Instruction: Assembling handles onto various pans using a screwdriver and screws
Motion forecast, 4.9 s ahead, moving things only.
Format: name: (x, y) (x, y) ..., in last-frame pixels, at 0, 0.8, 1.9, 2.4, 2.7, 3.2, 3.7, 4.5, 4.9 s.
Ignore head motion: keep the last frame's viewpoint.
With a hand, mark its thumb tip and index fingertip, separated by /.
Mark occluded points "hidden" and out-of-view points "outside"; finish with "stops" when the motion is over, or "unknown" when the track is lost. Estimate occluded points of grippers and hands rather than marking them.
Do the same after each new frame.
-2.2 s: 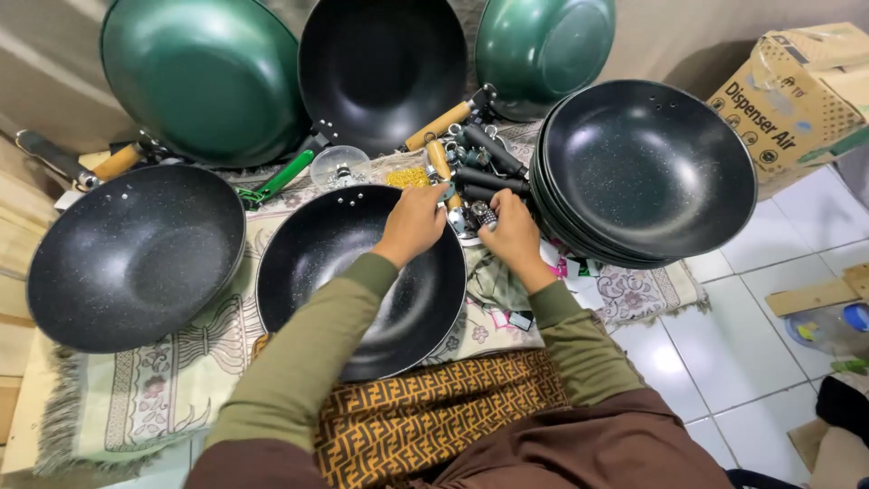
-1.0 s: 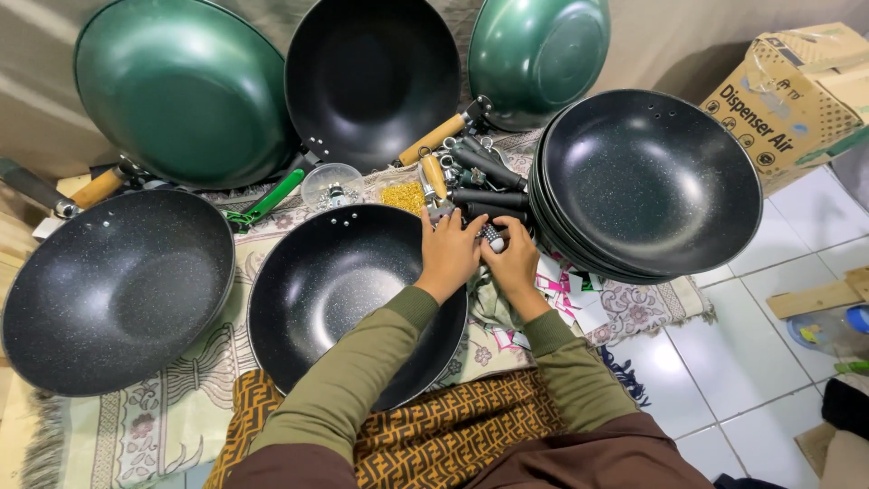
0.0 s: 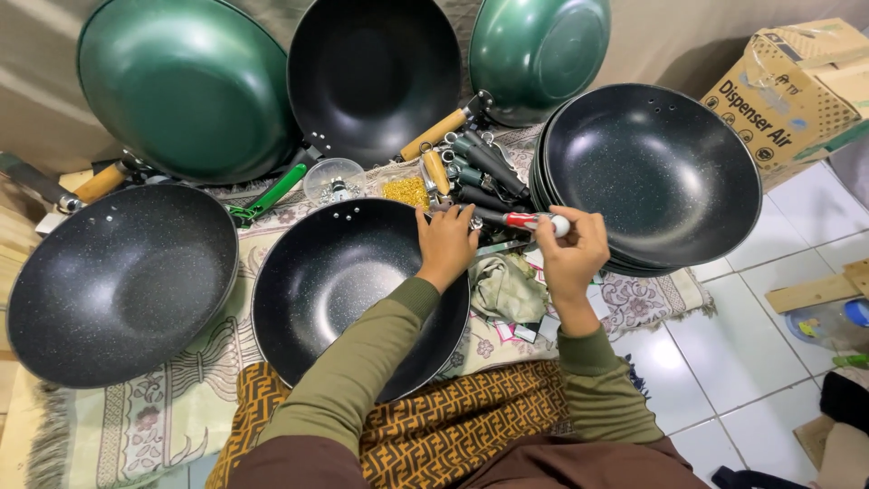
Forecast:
red and white screwdriver: (523, 221) (359, 253) (345, 278) stops
left hand: (474, 231)/(471, 208) (375, 261)/(381, 267) (363, 289)/(361, 287) (358, 286)/(357, 284) (348, 286)/(351, 275) (351, 277)/(344, 279) (355, 285)/(341, 278) (354, 288)/(330, 271) (364, 292)/(330, 271)
right hand: (545, 214)/(553, 208) (380, 286)/(384, 256) (342, 301)/(352, 281) (344, 297)/(352, 280) (343, 300)/(347, 280) (343, 307)/(345, 287) stops

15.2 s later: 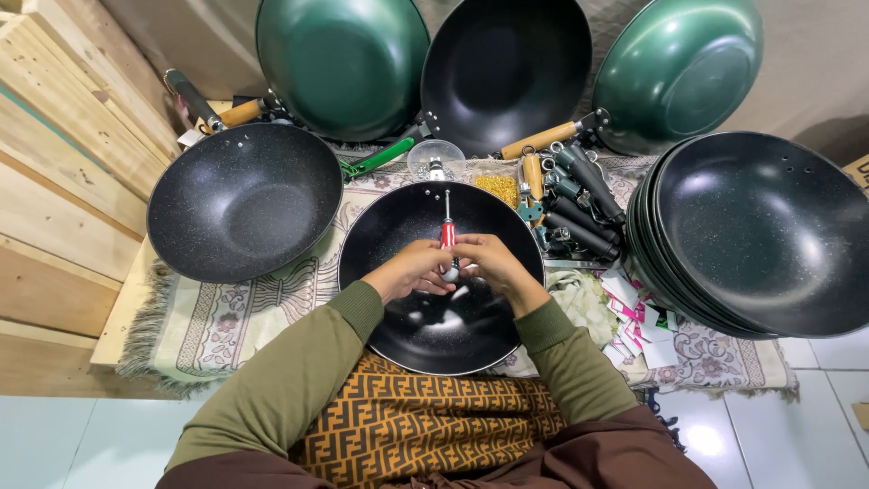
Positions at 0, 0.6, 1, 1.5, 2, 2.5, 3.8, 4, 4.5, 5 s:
red and white screwdriver: (448, 235) (452, 234) (451, 234) (450, 233) (451, 233) (452, 232) (451, 235) (449, 238) (447, 240) (487, 234)
left hand: (449, 265)/(446, 249) (465, 263)/(446, 240) (463, 265)/(441, 241) (464, 264)/(442, 240) (461, 260)/(442, 240) (464, 262)/(442, 238) (456, 263)/(437, 236) (459, 267)/(437, 239) (458, 271)/(438, 239) (493, 272)/(475, 225)
right hand: (446, 249)/(449, 242) (445, 247)/(448, 247) (446, 243)/(450, 247) (448, 241)/(451, 245) (446, 241)/(449, 246) (447, 243)/(451, 245) (448, 245)/(450, 242) (444, 250)/(447, 247) (442, 254)/(445, 247) (476, 257)/(484, 230)

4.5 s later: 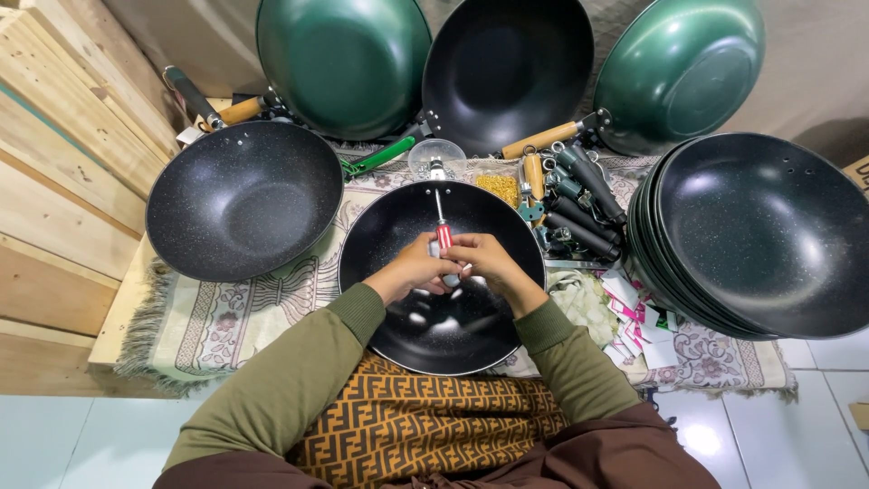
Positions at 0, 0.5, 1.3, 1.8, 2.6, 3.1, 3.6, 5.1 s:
red and white screwdriver: (444, 238) (484, 232) (591, 252) (586, 259) stops
black speckled wok with metal bracket: (443, 277) (443, 277) (443, 277) (443, 277) (445, 276) (429, 274) (422, 271) (418, 267)
left hand: (456, 269)/(435, 236) (490, 270)/(473, 222) (578, 295)/(585, 251) (573, 300)/(582, 264) (417, 222)/(406, 209) (442, 220)/(424, 191) (464, 222)/(458, 198) (504, 240)/(509, 215)
right hand: (440, 252)/(442, 244) (473, 255)/(482, 228) (581, 263)/(592, 254) (578, 275)/(588, 261) (513, 222)/(515, 200) (514, 228)/(525, 229) (523, 249)/(528, 249) (546, 239)/(550, 223)

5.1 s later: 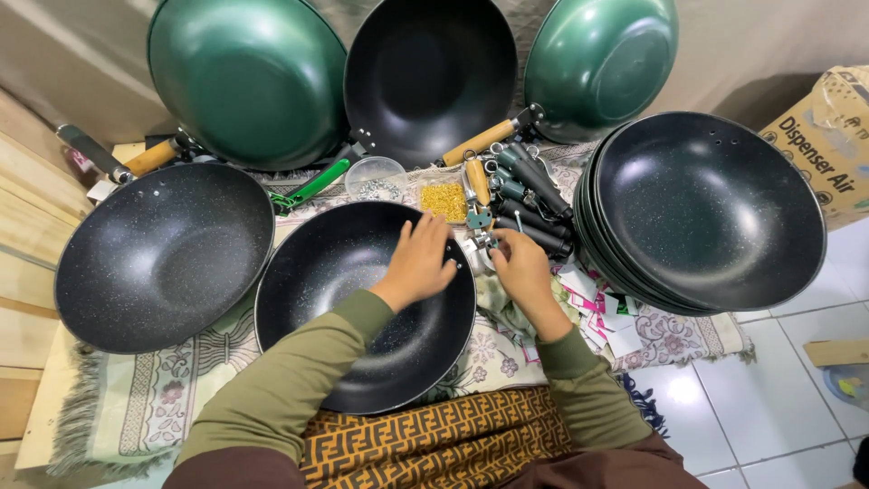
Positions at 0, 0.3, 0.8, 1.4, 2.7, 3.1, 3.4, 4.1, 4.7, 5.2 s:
black cylindrical pan handle: (535, 178) (535, 178) (535, 178) (535, 178) (535, 178) (520, 158) (512, 159) (469, 219) (432, 235) (451, 254)
left hand: (450, 263)/(450, 237) (474, 269)/(465, 236) (482, 279)/(470, 235) (480, 283)/(479, 240) (490, 249)/(480, 226) (529, 170)/(512, 149) (525, 171)/(509, 158) (442, 198)/(458, 203) (406, 213)/(411, 214) (475, 272)/(463, 243)
right hand: (492, 254)/(493, 237) (487, 250)/(486, 236) (486, 242)/(485, 239) (484, 244)/(489, 239) (525, 208)/(527, 195) (516, 174)/(530, 154) (512, 175)/(525, 153) (460, 226)/(471, 207) (448, 261)/(469, 243) (438, 261)/(455, 240)

